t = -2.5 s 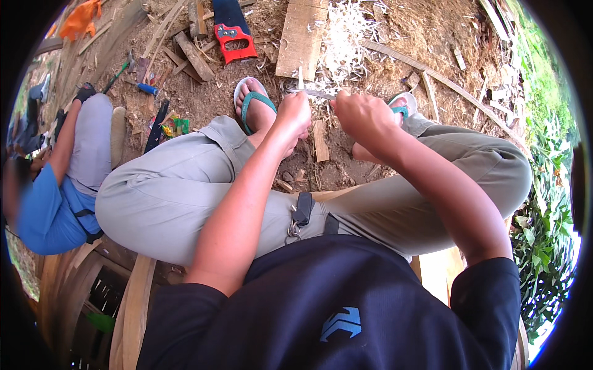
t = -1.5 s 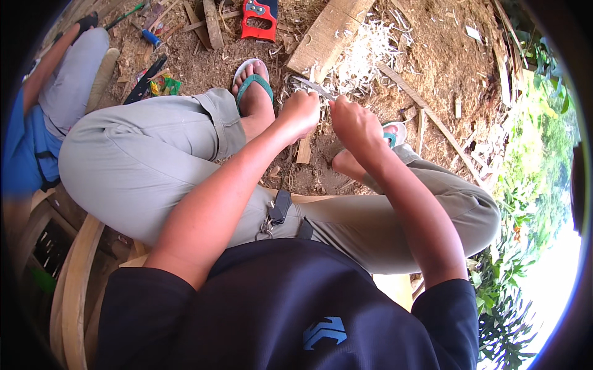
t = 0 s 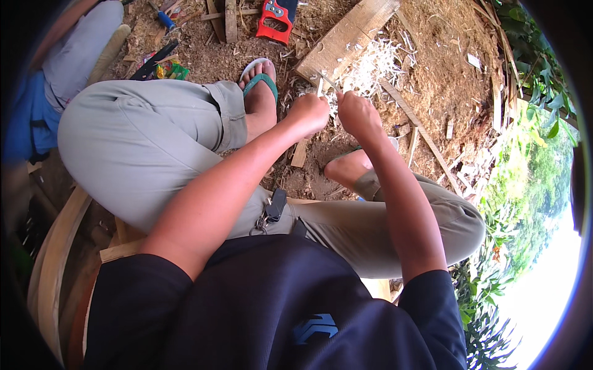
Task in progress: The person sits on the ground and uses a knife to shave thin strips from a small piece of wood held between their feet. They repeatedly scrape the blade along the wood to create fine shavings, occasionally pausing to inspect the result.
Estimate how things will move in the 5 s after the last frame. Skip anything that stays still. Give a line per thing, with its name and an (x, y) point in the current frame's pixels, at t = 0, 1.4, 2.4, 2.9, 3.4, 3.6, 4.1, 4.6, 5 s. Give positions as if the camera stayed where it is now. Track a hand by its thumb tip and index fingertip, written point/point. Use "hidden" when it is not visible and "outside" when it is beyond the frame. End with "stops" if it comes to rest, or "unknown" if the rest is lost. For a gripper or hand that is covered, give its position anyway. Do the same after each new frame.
curved knife: (331, 83) (332, 86) (335, 92) (331, 89) (336, 105) (325, 94) (335, 103) (336, 87) (330, 101)
left hand: (322, 98)/(318, 114) (334, 100)/(328, 112) (334, 108)/(329, 114) (328, 102)/(323, 114) (324, 100)/(319, 117) (320, 99)/(315, 115) stops
right hand: (341, 95)/(349, 106) (343, 98)/(352, 108) (344, 101)/(352, 111) (339, 104)/(346, 111) (344, 118)/(351, 128) (341, 119)/(343, 118) (346, 127)/(348, 129) (344, 114)/(347, 111) (344, 127)/(347, 125)

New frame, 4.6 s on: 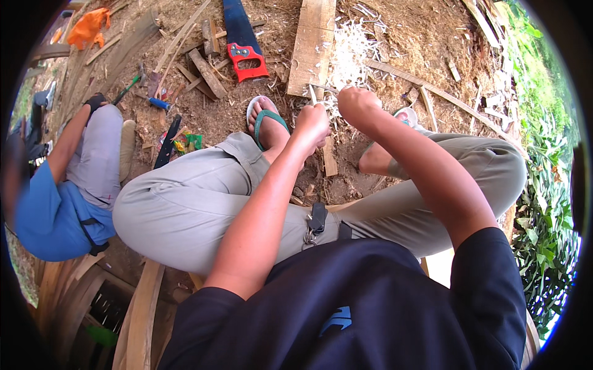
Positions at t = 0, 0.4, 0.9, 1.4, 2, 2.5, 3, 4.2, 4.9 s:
curved knife: (329, 90) (327, 107) (322, 87) (333, 110) (327, 104) (322, 109) (322, 100) (318, 91) (325, 93)
right hand: (348, 111)/(350, 106) (351, 124)/(353, 120) (342, 103)/(344, 100) (345, 121)/(358, 124) (351, 119)/(355, 118) (345, 125)/(348, 121) (341, 112)/(345, 108) (338, 107)/(339, 105) (342, 108)/(345, 106)

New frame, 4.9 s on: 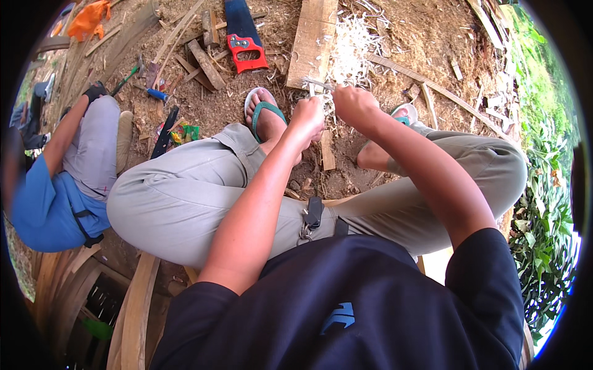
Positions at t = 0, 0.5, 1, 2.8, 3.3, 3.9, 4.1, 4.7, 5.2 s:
curved knife: (324, 85) (330, 103) (324, 86) (328, 88) (323, 82) (327, 94) (323, 81) (325, 87) (357, 44)
thin pale wooden stick: (312, 91) (310, 91) (310, 91) (313, 91) (312, 90) (310, 91) (312, 89) (312, 91) (315, 68)
left hand: (315, 102)/(319, 111) (314, 102)/(318, 110) (314, 102)/(318, 112) (318, 102)/(321, 110) (316, 100)/(320, 111) (316, 100)/(320, 114) (317, 98)/(320, 110) (317, 100)/(321, 111) (315, 80)/(319, 94)
right hand: (342, 101)/(345, 99) (350, 119)/(354, 120) (342, 105)/(345, 103) (349, 110)/(349, 105) (343, 101)/(345, 96) (349, 115)/(352, 112) (343, 102)/(345, 97) (345, 110)/(347, 103) (367, 54)/(377, 73)

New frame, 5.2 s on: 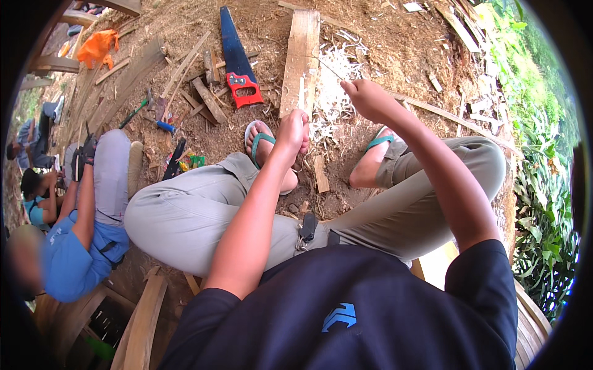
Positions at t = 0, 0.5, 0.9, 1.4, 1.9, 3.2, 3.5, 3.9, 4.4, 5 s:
curved knife: (335, 75) (341, 56) (362, 38) (390, 32) (390, 33) (390, 37) (387, 39) (356, 51) (308, 118) (312, 132)
thin pale wooden stick: (301, 100) (312, 88) (321, 92) (320, 56) (318, 55) (319, 57) (320, 62) (323, 93) (295, 111) (298, 123)
left hand: (302, 110)/(306, 122) (306, 101)/(309, 121) (309, 98)/(322, 112) (279, 69)/(281, 72) (273, 68)/(275, 70) (272, 68)/(274, 72) (280, 74)/(283, 77) (311, 109)/(312, 118) (297, 122)/(298, 126) (303, 136)/(305, 138)
right hand: (344, 83)/(356, 99) (328, 70)/(337, 83) (336, 62)/(356, 62) (358, 42)/(375, 50) (358, 44)/(373, 52) (360, 48)/(375, 54) (356, 52)/(372, 57) (342, 78)/(348, 77) (323, 121)/(336, 130) (334, 147)/(339, 145)

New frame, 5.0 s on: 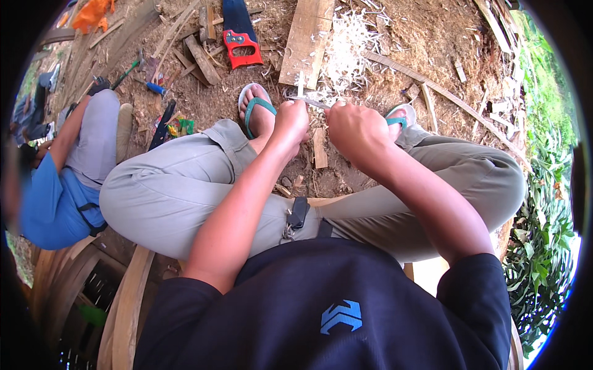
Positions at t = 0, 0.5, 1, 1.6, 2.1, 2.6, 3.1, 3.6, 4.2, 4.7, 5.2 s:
curved knife: (315, 104) (324, 101) (323, 101) (310, 90) (316, 91) (319, 102) (308, 90) (318, 101) (310, 82) (317, 95) (318, 91)
right hand: (338, 124)/(345, 122) (338, 104)/(356, 119) (358, 134)/(355, 121) (333, 111)/(334, 106) (342, 125)/(340, 112) (350, 135)/(345, 124) (330, 107)/(332, 103) (347, 131)/(345, 120) (329, 99)/(331, 97) (341, 121)/(341, 111) (341, 111)/(341, 108)

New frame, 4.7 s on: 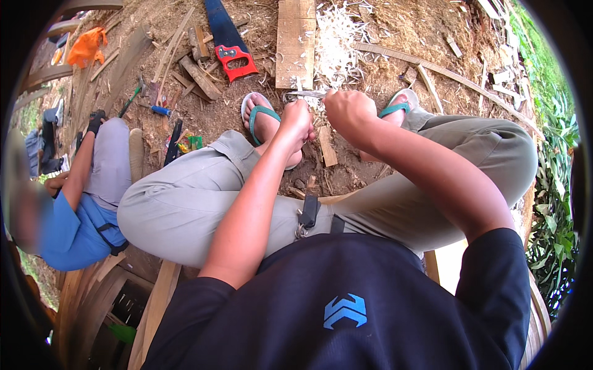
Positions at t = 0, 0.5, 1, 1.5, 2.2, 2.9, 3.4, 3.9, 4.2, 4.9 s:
curved knife: (313, 93) (314, 90) (308, 94) (310, 76) (305, 89) (315, 89) (315, 87) (305, 78) (315, 84) (315, 82)
left hand: (305, 104)/(309, 110) (307, 102)/(313, 107) (306, 102)/(314, 113) (300, 100)/(304, 106) (302, 101)/(311, 113) (306, 97)/(317, 110) (314, 94)/(325, 112) (315, 96)/(325, 106) (316, 96)/(325, 110) (318, 96)/(324, 112)
right hand: (341, 115)/(340, 105) (339, 106)/(340, 103) (332, 107)/(335, 104) (322, 82)/(333, 88) (326, 97)/(334, 97) (327, 93)/(345, 100) (327, 87)/(349, 93) (316, 82)/(333, 84) (326, 83)/(346, 88) (327, 83)/(345, 88)

